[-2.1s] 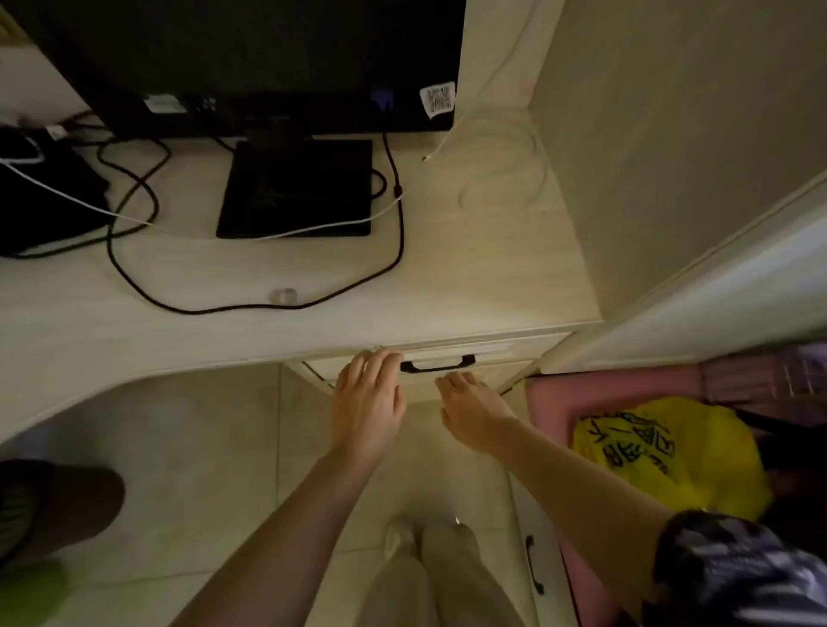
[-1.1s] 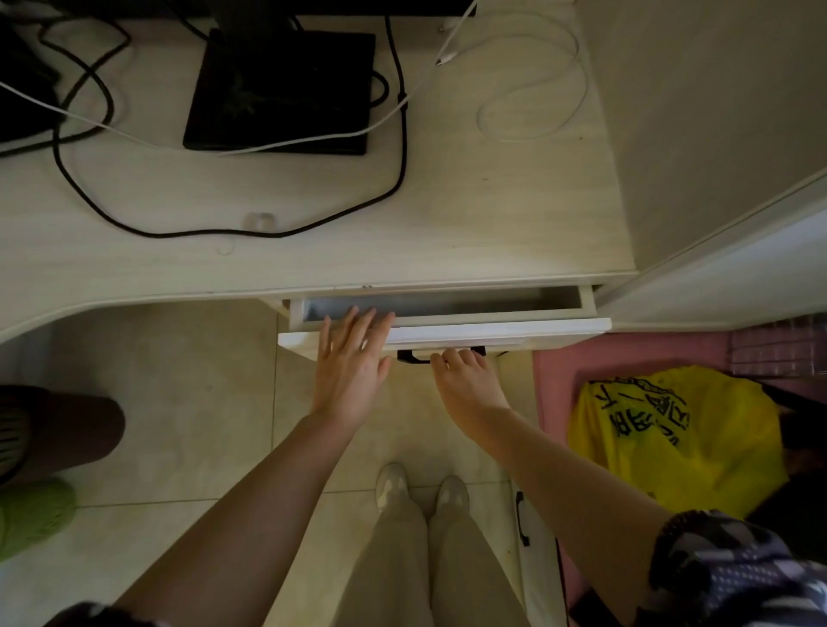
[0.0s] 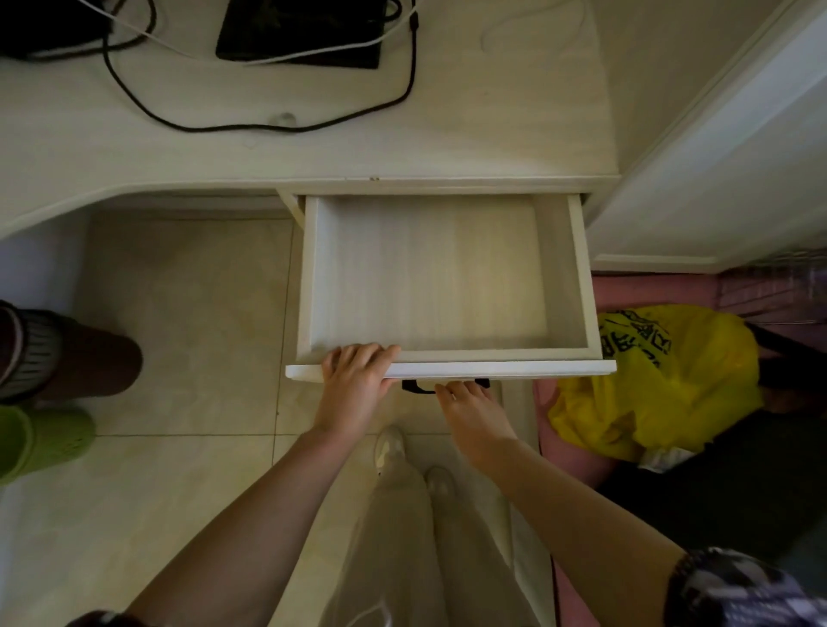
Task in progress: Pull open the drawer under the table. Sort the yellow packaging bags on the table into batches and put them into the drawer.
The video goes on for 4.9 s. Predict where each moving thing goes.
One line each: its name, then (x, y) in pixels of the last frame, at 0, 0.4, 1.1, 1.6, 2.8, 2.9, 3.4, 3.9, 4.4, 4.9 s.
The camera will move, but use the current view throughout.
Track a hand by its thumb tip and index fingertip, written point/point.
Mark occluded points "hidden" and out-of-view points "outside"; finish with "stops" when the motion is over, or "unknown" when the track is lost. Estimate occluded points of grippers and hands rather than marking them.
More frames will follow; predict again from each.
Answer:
white wooden drawer with black handle: (446, 287) (448, 304) (445, 311) (445, 311) hidden hidden hidden hidden hidden hidden
left hand: (389, 385)/(390, 354) (393, 418)/(393, 384) (344, 443)/(340, 402) (102, 547)/(110, 516) outside outside outside outside outside outside
right hand: (456, 411)/(441, 377) (460, 439)/(446, 407) (418, 459)/(412, 425) (177, 504)/(185, 468) outside outside outside outside outside outside

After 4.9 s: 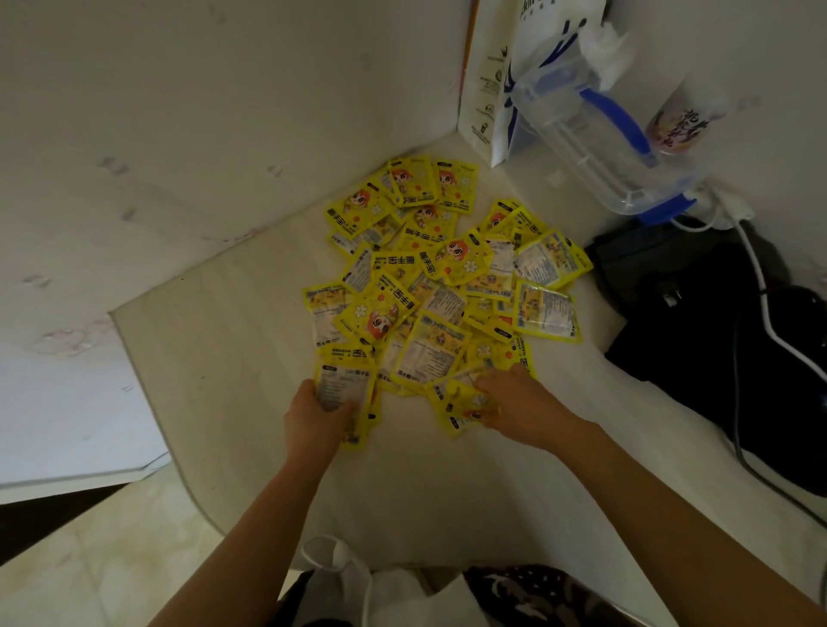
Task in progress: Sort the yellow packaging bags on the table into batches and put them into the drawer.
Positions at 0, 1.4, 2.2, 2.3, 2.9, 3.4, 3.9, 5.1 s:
bunch of yellow packets, white label on top: (346, 392) (349, 388) (370, 314) (372, 313) (382, 325) (368, 369) (392, 426) outside
bunch of yellow packets, cartoon face on top: (468, 401) (460, 409) (448, 361) (447, 359) (444, 351) (476, 370) (498, 432) outside
left hand: (352, 402)/(334, 399) (359, 388)/(338, 379) (374, 317)/(362, 307) (376, 319)/(362, 309) (385, 329)/(368, 319) (378, 362)/(370, 357) (398, 413)/(392, 406) outside
right hand: (478, 415)/(471, 384) (467, 417)/(467, 388) (435, 357)/(447, 355) (434, 356)/(449, 354) (430, 353)/(440, 346) (471, 365)/(483, 353) (496, 430)/(510, 419) outside

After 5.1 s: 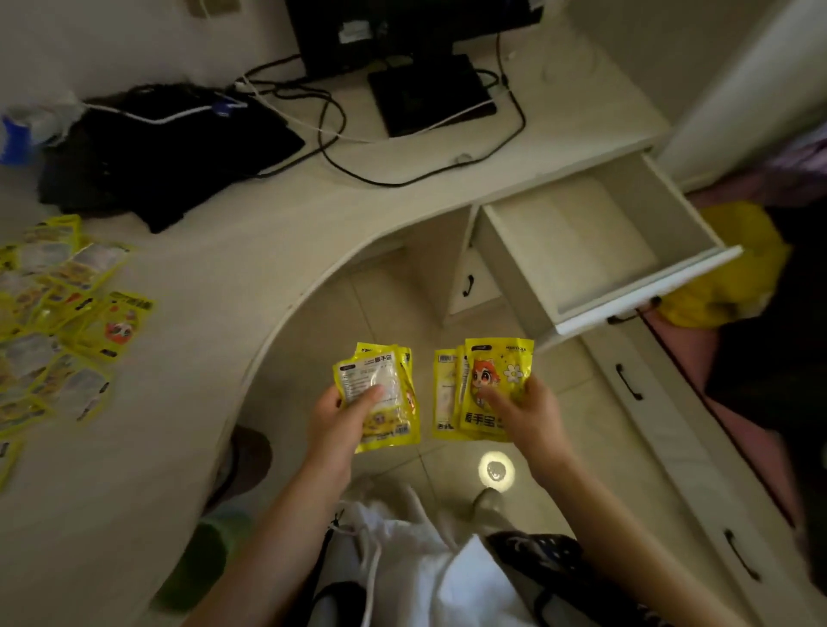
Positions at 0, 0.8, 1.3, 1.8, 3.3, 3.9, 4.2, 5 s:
bunch of yellow packets, white label on top: (379, 397) (560, 339) (559, 285) (559, 280) (563, 292) (556, 288) (556, 288) hidden
bunch of yellow packets, cartoon face on top: (486, 388) (694, 341) (676, 247) (647, 234) (589, 273) (589, 273) (589, 273) hidden
left hand: (382, 389)/(377, 384) (601, 320)/(590, 315) (593, 254)/(584, 251) (591, 247)/(580, 247) (580, 276)/(563, 274) (568, 354)/(556, 350) (519, 433)/(504, 427) (252, 452)/(244, 451)
right hand: (478, 385)/(488, 377) (695, 335)/(704, 331) (676, 238)/(684, 235) (647, 227)/(647, 225) (645, 239)/(630, 241) (592, 307)/(571, 304) (526, 369)/(505, 367) (284, 375)/(267, 373)

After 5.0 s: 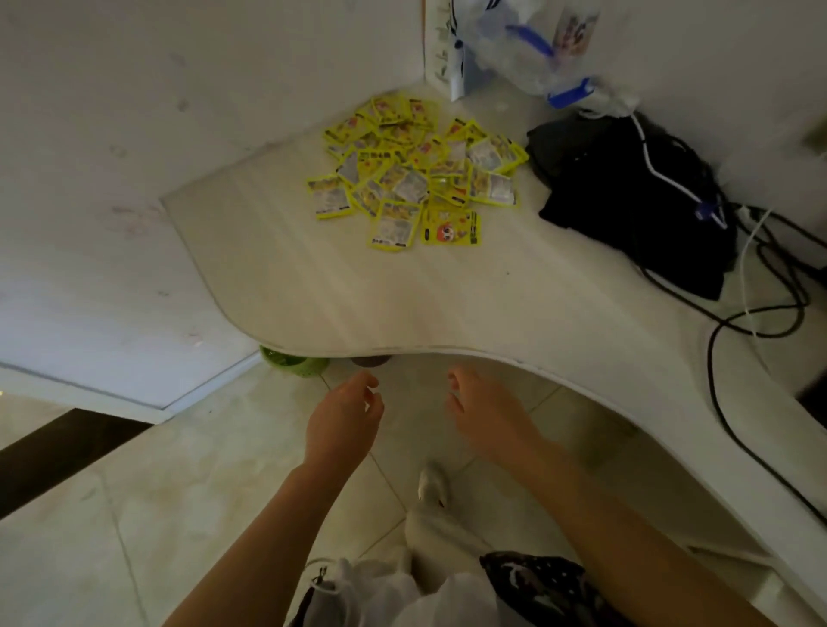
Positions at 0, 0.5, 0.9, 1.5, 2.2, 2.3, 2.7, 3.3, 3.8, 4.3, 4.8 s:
bunch of yellow packets, white label on top: (395, 225) (395, 225) (395, 225) (397, 224) (370, 225) (355, 207) (324, 191) (326, 196) (316, 147) (409, 124) (424, 149)
bunch of yellow packets, cartoon face on top: (451, 226) (451, 226) (451, 226) (440, 227) (441, 229) (450, 214) (485, 189) (484, 194) (487, 186) (470, 157) (464, 163)
left hand: (376, 387)/(375, 377) (382, 278)/(381, 274) (371, 226)/(364, 218) (394, 229)/(372, 217) (365, 230)/(355, 220) (359, 214)/(342, 203) (329, 191)/(309, 192) (336, 201)/(305, 195) (327, 152)/(317, 152) (413, 129)/(402, 132) (424, 147)/(403, 142)
right hand: (451, 388)/(448, 369) (452, 262)/(451, 249) (443, 215)/(449, 206) (448, 232)/(441, 211) (446, 230)/(441, 214) (454, 213)/(452, 197) (483, 186)/(490, 172) (482, 194)/(491, 179) (476, 174)/(487, 175) (464, 143)/(469, 145) (458, 149)/(465, 154)

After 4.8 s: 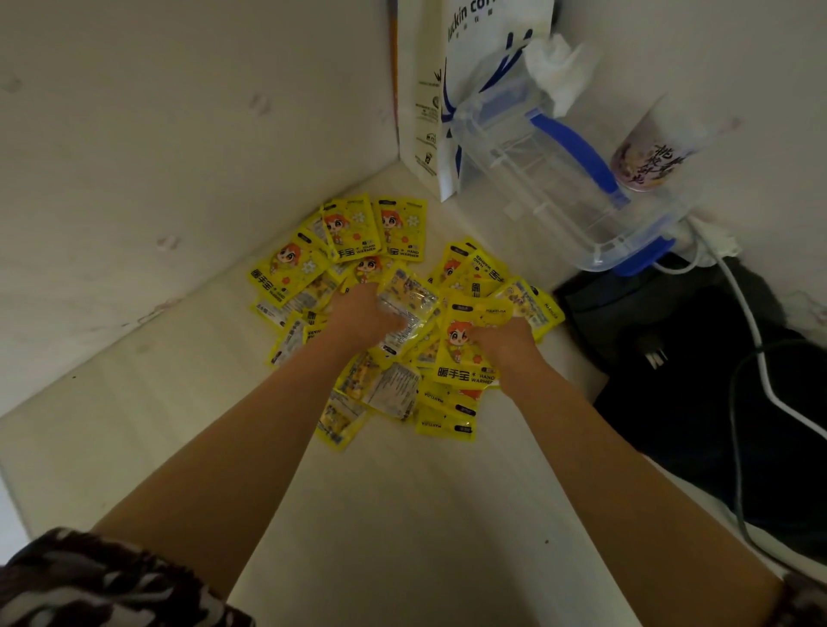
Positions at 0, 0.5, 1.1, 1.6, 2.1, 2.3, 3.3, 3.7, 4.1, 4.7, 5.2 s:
bunch of yellow packets, white label on top: (407, 310) (410, 317) (419, 321) (385, 403) (357, 575) outside outside outside outside outside outside
bunch of yellow packets, cartoon face on top: (470, 343) (463, 347) (489, 352) (533, 420) (487, 624) outside outside outside outside outside outside
left hand: (408, 317)/(374, 292) (413, 321)/(383, 287) (429, 328)/(401, 303) (407, 411)/(393, 385) (365, 583)/(364, 555) outside outside outside outside outside outside
right hand: (461, 323)/(470, 324) (451, 332)/(461, 324) (484, 339)/(489, 320) (533, 407)/(542, 385) (491, 611)/(502, 594) outside outside outside outside outside outside

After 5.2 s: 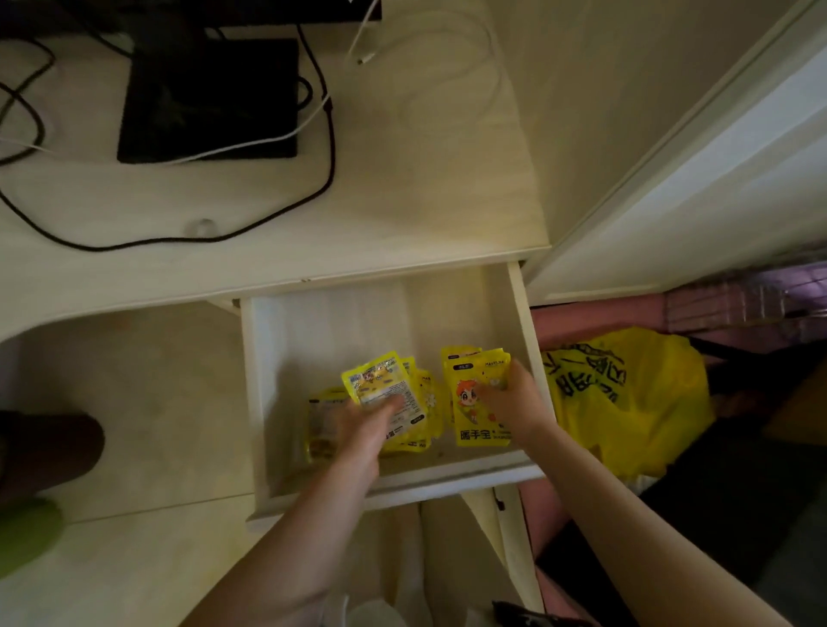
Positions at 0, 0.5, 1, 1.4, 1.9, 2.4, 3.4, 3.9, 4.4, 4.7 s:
bunch of yellow packets, white label on top: (390, 401) (409, 407) (423, 399) (423, 399) (423, 399) (423, 399) hidden hidden hidden hidden
bunch of yellow packets, cartoon face on top: (478, 396) (454, 402) (466, 394) (466, 394) (466, 394) (466, 394) hidden hidden hidden hidden
left hand: (411, 384)/(375, 394) (402, 417)/(396, 407) (357, 425)/(362, 419) (291, 472)/(291, 459) outside/(83, 625) outside outside outside outside outside
right hand: (471, 381)/(477, 369) (477, 392)/(481, 385) (494, 402)/(493, 389) (395, 426)/(394, 411) (148, 551)/(158, 524) outside outside outside outside outside

